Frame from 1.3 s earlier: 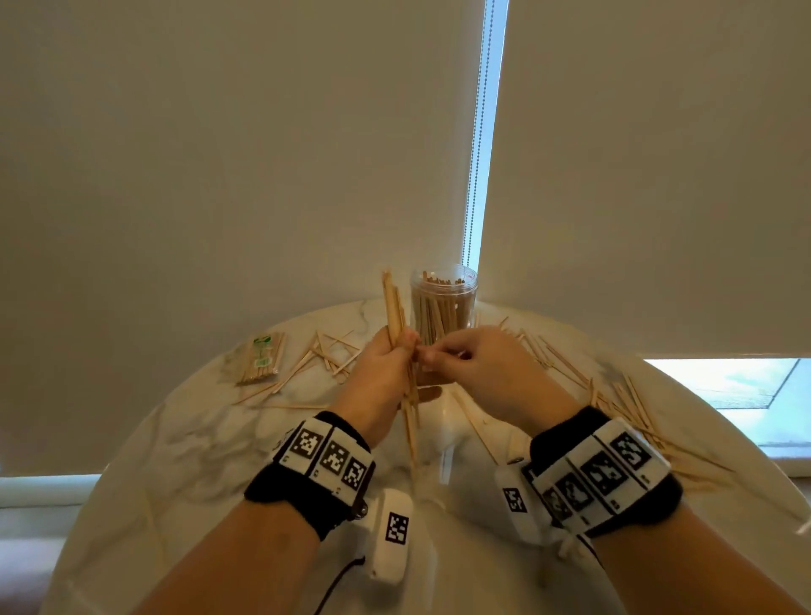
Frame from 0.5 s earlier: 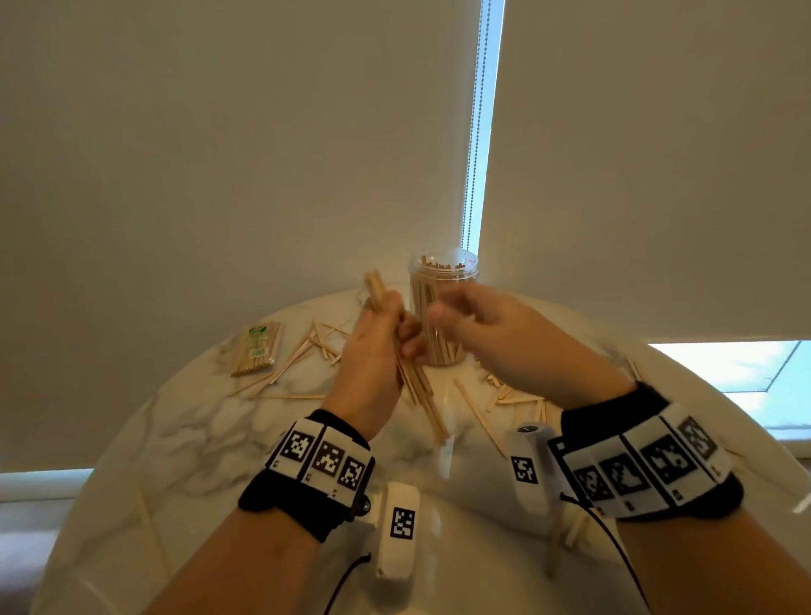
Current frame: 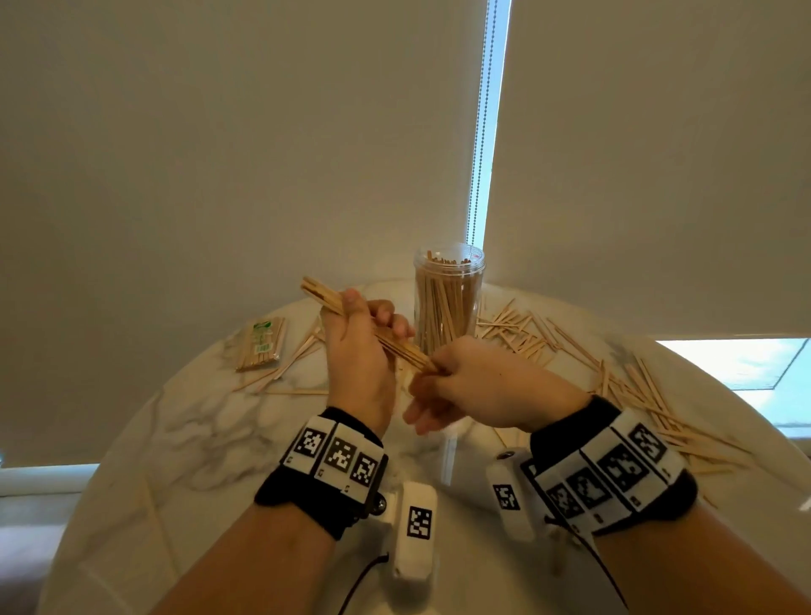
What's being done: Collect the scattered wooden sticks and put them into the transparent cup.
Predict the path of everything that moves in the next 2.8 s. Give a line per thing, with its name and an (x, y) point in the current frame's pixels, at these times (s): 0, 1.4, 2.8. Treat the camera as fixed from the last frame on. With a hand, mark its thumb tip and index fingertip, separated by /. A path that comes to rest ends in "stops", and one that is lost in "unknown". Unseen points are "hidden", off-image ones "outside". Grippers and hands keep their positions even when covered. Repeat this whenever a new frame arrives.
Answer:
bundle of wooden sticks: (378, 332) (525, 239) (452, 264)
left hand: (353, 290)/(367, 293) (464, 257)/(406, 247) (468, 285)/(413, 245)
right hand: (418, 390)/(416, 402) (533, 227)/(545, 279) (445, 242)/(443, 237)

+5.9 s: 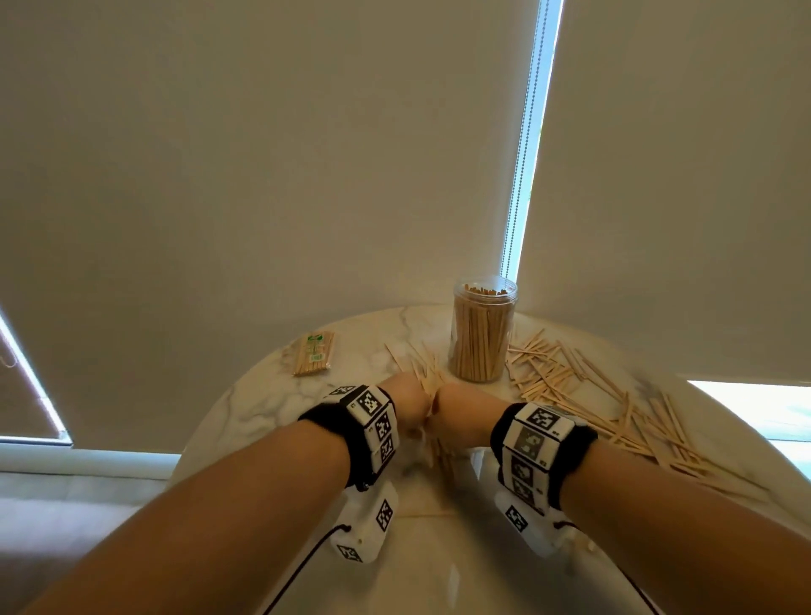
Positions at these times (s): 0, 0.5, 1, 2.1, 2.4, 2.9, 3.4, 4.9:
bundle of wooden sticks: (428, 408) (456, 431) (464, 436) (484, 442) (508, 400) (423, 368) (445, 416) (390, 377)
right hand: (429, 420)/(434, 421) (453, 447)/(466, 432) (465, 435)/(474, 427) (499, 452)/(498, 445) (495, 394)/(494, 399) (437, 388)/(424, 374) (426, 331)/(419, 351) (396, 445)/(418, 452)

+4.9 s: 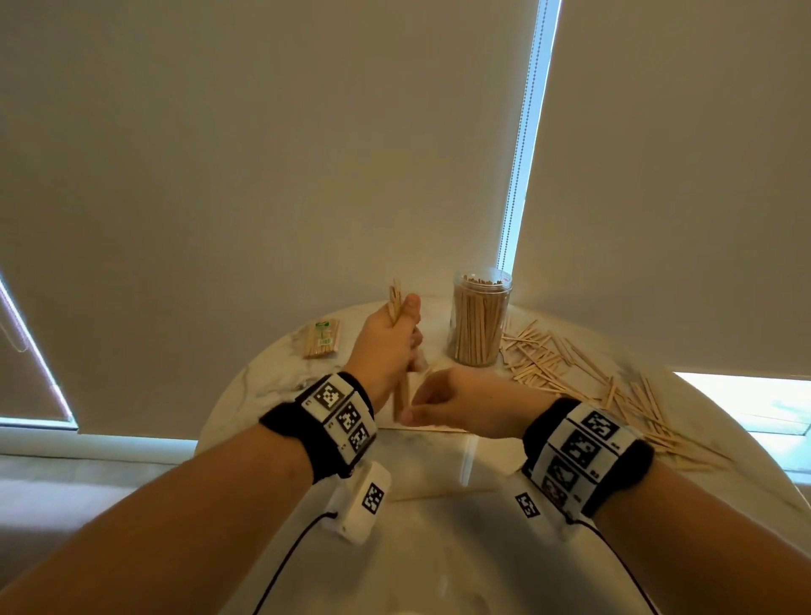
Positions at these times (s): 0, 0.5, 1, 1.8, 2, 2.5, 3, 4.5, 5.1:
bundle of wooden sticks: (399, 351) (415, 362) (415, 370) (440, 349) (460, 345) (491, 336) (467, 342) (473, 337) (534, 279)
left hand: (415, 296)/(416, 322) (422, 382)/(399, 374) (416, 394)/(401, 387) (450, 318)/(467, 327) (460, 313)/(479, 325) (525, 334)/(509, 351) (461, 284)/(478, 300) (457, 312)/(468, 329) (492, 276)/(434, 262)
right hand: (404, 409)/(423, 418) (456, 448)/(463, 442) (456, 488)/(450, 472) (470, 333)/(474, 336) (468, 343)/(464, 350) (525, 262)/(518, 247) (478, 299)/(481, 292) (485, 324)/(495, 346) (549, 265)/(546, 293)

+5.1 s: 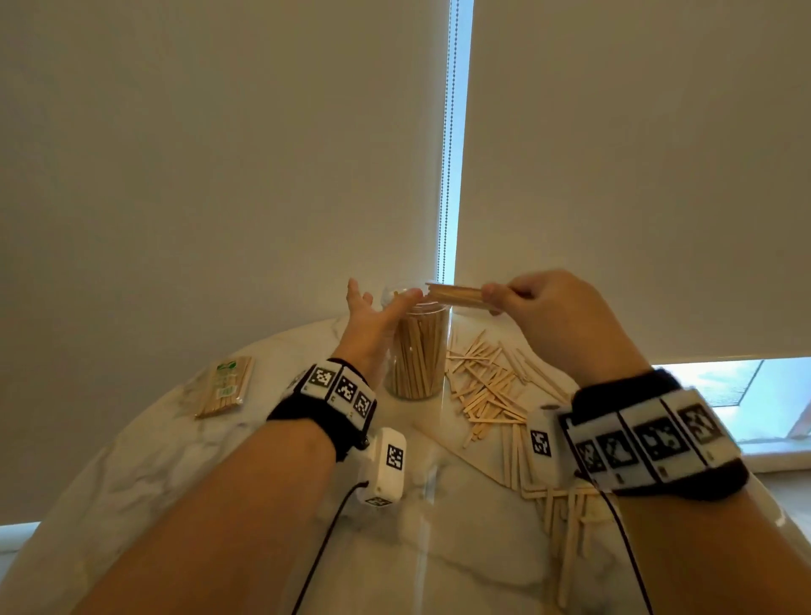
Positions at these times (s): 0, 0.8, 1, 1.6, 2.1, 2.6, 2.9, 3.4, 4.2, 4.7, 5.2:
bundle of wooden sticks: (471, 298) (422, 290) (423, 297) (416, 295) (417, 295) (413, 306) (412, 311) hidden hidden hidden hidden
bundle of wooden sticks: hidden (554, 447) (554, 447) (554, 447) (554, 447) (554, 447) (554, 447) (554, 447) (518, 474) (436, 488) (421, 484)
left hand: (423, 295)/(354, 280) (435, 327)/(382, 288) (433, 327)/(381, 287) (432, 327)/(380, 288) (430, 328)/(382, 287) (430, 328)/(380, 288) (430, 328)/(379, 289) (436, 328)/(382, 297) (552, 523)/(502, 469) (426, 526)/(426, 510) (418, 575)/(411, 451)
right hand: (488, 279)/(488, 314) (416, 277)/(427, 266) (418, 274)/(422, 273) (373, 269)/(401, 282) (419, 269)/(409, 273) (412, 290)/(406, 292) (398, 287)/(397, 287) (490, 324)/(501, 333) (550, 519)/(582, 500) (461, 587)/(476, 544) (447, 563)/(463, 545)

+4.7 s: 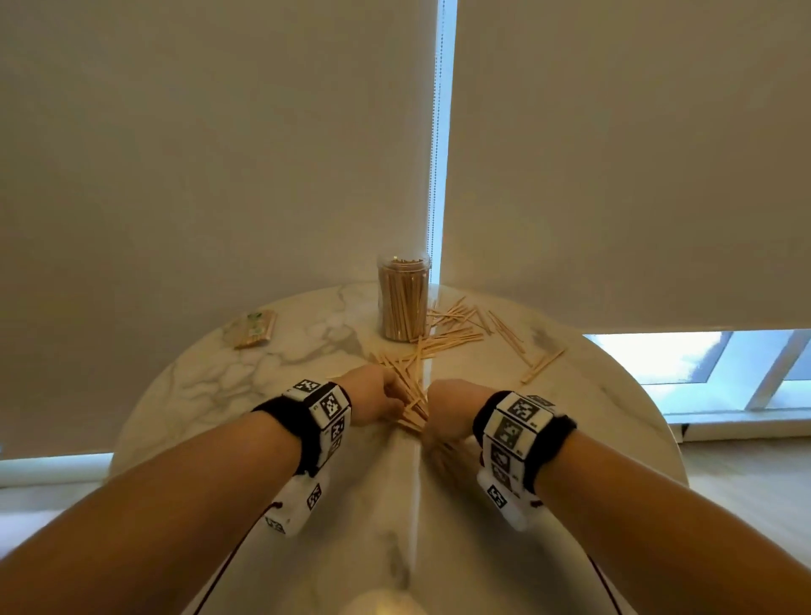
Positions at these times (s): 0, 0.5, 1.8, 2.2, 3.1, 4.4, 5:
bundle of wooden sticks: (416, 406) (405, 403) (379, 293) (355, 281) (375, 327) (392, 334) (392, 322)
left hand: (402, 409)/(403, 402) (394, 432)/(394, 364) (381, 283)/(394, 291) (361, 251)/(359, 286) (387, 332)/(368, 357) (360, 274)/(382, 290) (377, 287)/(383, 324)
right hand: (422, 437)/(435, 419) (414, 426)/(427, 422) (377, 331)/(384, 316) (365, 368)/(364, 381) (434, 217)/(436, 210) (394, 354)/(410, 369) (391, 304)/(414, 329)

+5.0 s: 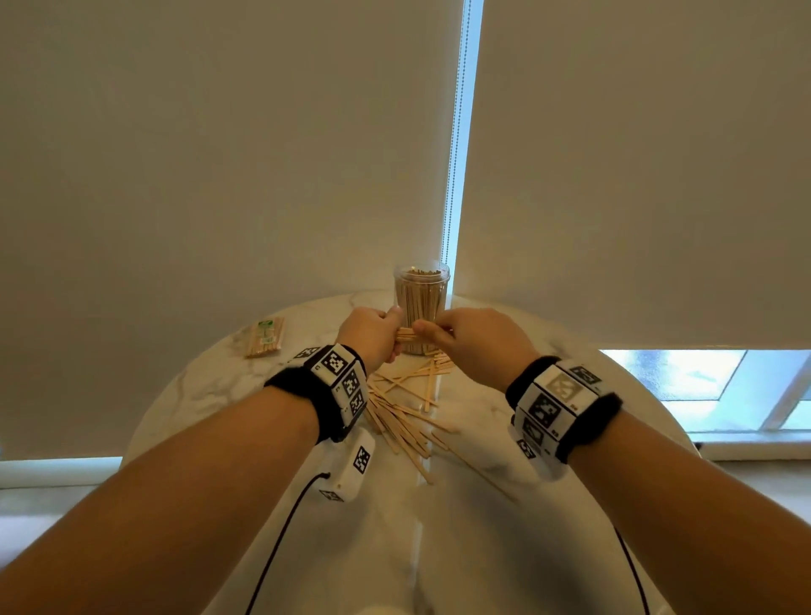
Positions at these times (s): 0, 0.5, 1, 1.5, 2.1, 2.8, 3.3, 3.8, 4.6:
bundle of wooden sticks: (408, 335) (443, 241) (432, 276) (426, 283) (426, 283) hidden hidden hidden hidden
bundle of wooden sticks: (400, 424) (400, 424) (400, 424) (400, 424) (400, 424) (393, 411) (397, 401) (414, 404) (429, 403)
left hand: (398, 300)/(403, 339) (449, 287)/(386, 253) (435, 303)/(397, 258) (436, 303)/(399, 261) (435, 305)/(400, 261) (403, 306)/(374, 288) (341, 425)/(345, 381) (340, 415)/(333, 412) (400, 392)/(371, 397)
right hand: (414, 319)/(436, 345) (445, 223)/(467, 241) (423, 262)/(438, 253) (419, 263)/(422, 269) (418, 267)/(421, 274) (380, 387)/(427, 403) (414, 411)/(432, 410) (418, 410)/(427, 405) (429, 395)/(437, 402)

